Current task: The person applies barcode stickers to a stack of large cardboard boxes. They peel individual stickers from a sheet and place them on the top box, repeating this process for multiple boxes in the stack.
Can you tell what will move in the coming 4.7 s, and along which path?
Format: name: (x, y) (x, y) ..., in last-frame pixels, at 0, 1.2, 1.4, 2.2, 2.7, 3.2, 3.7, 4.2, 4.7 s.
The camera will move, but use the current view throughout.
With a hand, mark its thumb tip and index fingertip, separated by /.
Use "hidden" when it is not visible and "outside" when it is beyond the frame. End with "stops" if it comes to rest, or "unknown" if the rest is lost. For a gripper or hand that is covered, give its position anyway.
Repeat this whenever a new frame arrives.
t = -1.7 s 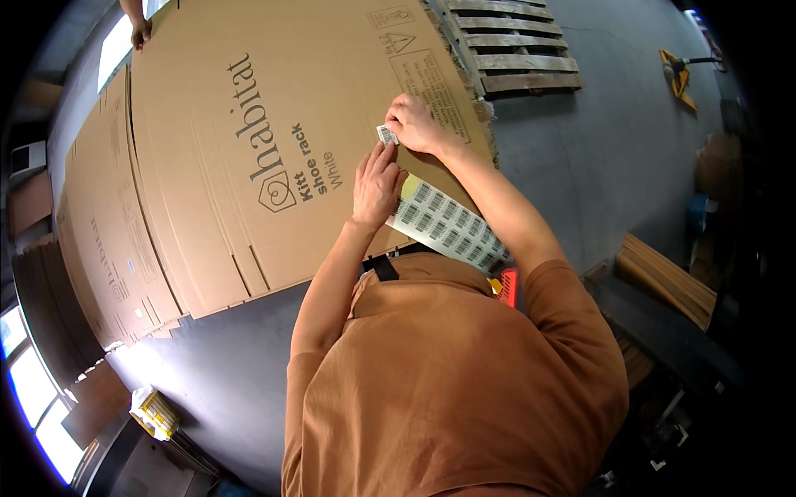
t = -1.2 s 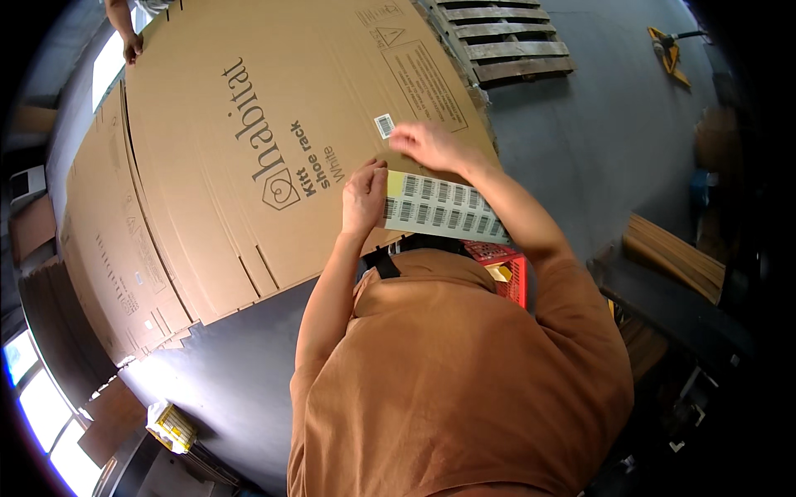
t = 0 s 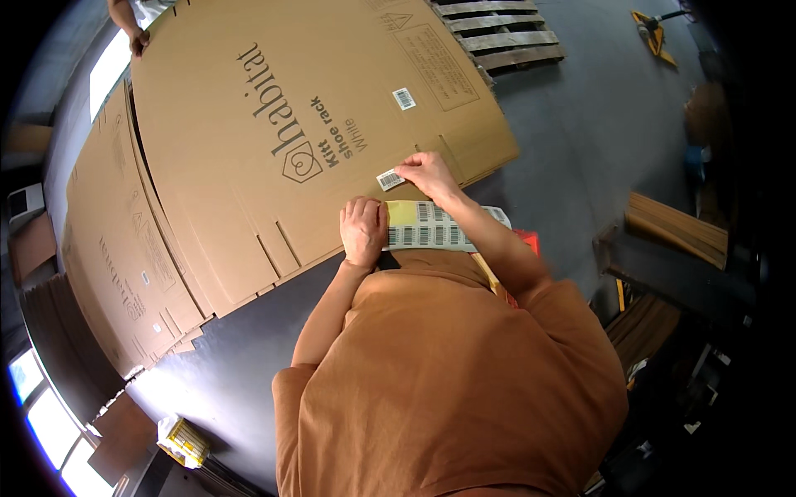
barcode sticker sheet: (435, 226) (440, 206) (450, 206) (445, 174) (448, 177) (449, 171) (439, 175) (445, 196) (438, 220)
white barcode sticker: (391, 179) (157, 328) stops
left hand: (384, 208)/(379, 208) (382, 188)/(367, 175) (401, 205)/(397, 185) (394, 161)/(391, 173) (403, 159)/(398, 155) (408, 145)/(401, 144) (402, 151)/(398, 151) (399, 173)/(394, 181) (392, 220)/(389, 219)
right hand: (395, 169)/(398, 171) (440, 196)/(441, 187) (443, 193)/(442, 187) (435, 162)/(429, 156) (388, 94)/(366, 82) (389, 99)/(363, 88) (391, 88)/(391, 62) (420, 180)/(424, 177) (390, 175)/(392, 181)

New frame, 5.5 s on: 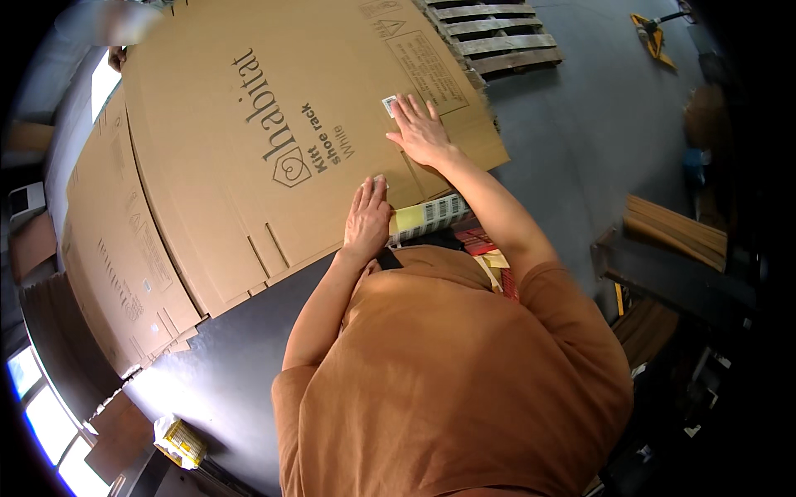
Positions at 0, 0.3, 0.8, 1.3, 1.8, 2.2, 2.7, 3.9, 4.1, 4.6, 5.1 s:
barcode sticker sheet: (423, 219) (416, 220) (419, 214) (425, 212) (421, 209) (420, 208) (422, 207) (381, 192) (381, 184) (380, 185) (381, 199)
white barcode sticker: (193, 289) (143, 324) stops
left hand: (388, 212)/(385, 200) (378, 222)/(376, 222) (406, 202)/(397, 196) (401, 189)/(396, 194) (395, 186)/(392, 191) (392, 184)/(390, 191) (393, 181)/(393, 187) (363, 173)/(365, 168) (363, 162)/(363, 158) (368, 163)/(368, 161) (365, 172)/(363, 179)
right hand: (389, 132)/(396, 102) (415, 183)/(413, 158) (434, 195)/(432, 187) (429, 185)/(419, 178) (419, 179)/(414, 164) (427, 183)/(417, 170) (425, 176)/(419, 166) (359, 110)/(362, 108) (355, 113)/(358, 111) (358, 97)/(363, 86) (396, 171)/(388, 165)

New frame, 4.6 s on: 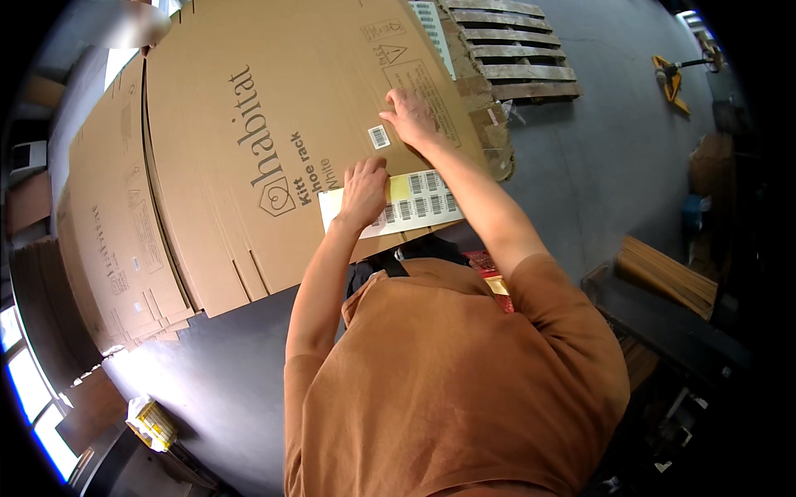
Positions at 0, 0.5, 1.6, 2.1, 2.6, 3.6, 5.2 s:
barcode sticker sheet: (393, 205) (393, 219) (383, 253) (390, 252) (379, 245) (387, 250) (380, 231)
white barcode sticker: hidden hidden (371, 214) (368, 211) (134, 308) stops
left hand: (384, 182)/(384, 179) (381, 191)/(377, 196) (368, 244)/(366, 235) (374, 236)/(375, 229) (364, 230)/(357, 228) (394, 218)/(388, 220) (374, 201)/(369, 205)
right hand: (383, 113)/(390, 102) (413, 196)/(406, 188) (364, 211)/(370, 210) (372, 155)/(377, 120) (423, 225)/(418, 214) (419, 214)/(410, 208) (414, 186)/(413, 183)

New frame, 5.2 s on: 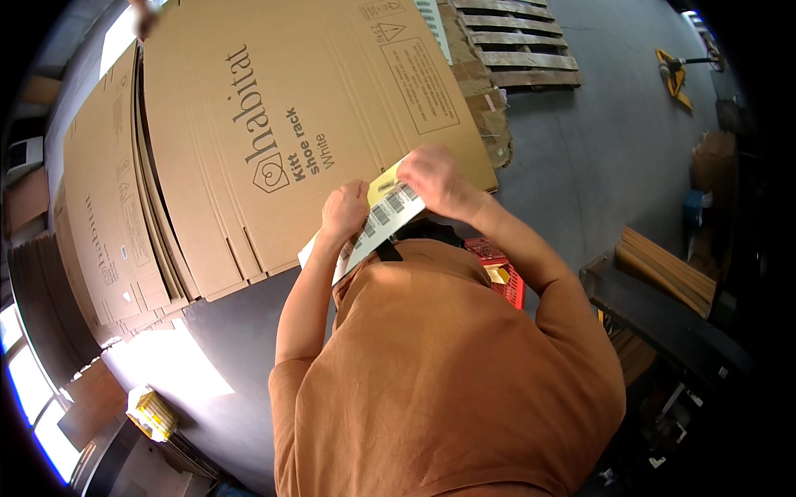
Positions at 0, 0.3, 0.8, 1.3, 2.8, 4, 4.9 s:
barcode sticker sheet: (371, 217) (365, 206) (367, 202) (369, 189) (348, 255) (353, 235) (345, 220)
white barcode sticker: (387, 186) (386, 123) (379, 123) (375, 121) (130, 251) stops
white barcode sticker: hidden (402, 124) (395, 125) (400, 102) (361, 187) (134, 294) (134, 294)
left hand: (366, 186)/(361, 191) (383, 175)/(374, 172) (389, 161)/(374, 133) (398, 148)/(376, 118) (364, 225)/(346, 201) (386, 187)/(380, 186) (374, 171)/(367, 178)
right hand: (407, 173)/(405, 169) (388, 110)/(387, 109) (383, 110)/(384, 111) (397, 89)/(406, 76) (376, 175)/(386, 162) (405, 184)/(405, 180) (395, 163)/(397, 158)

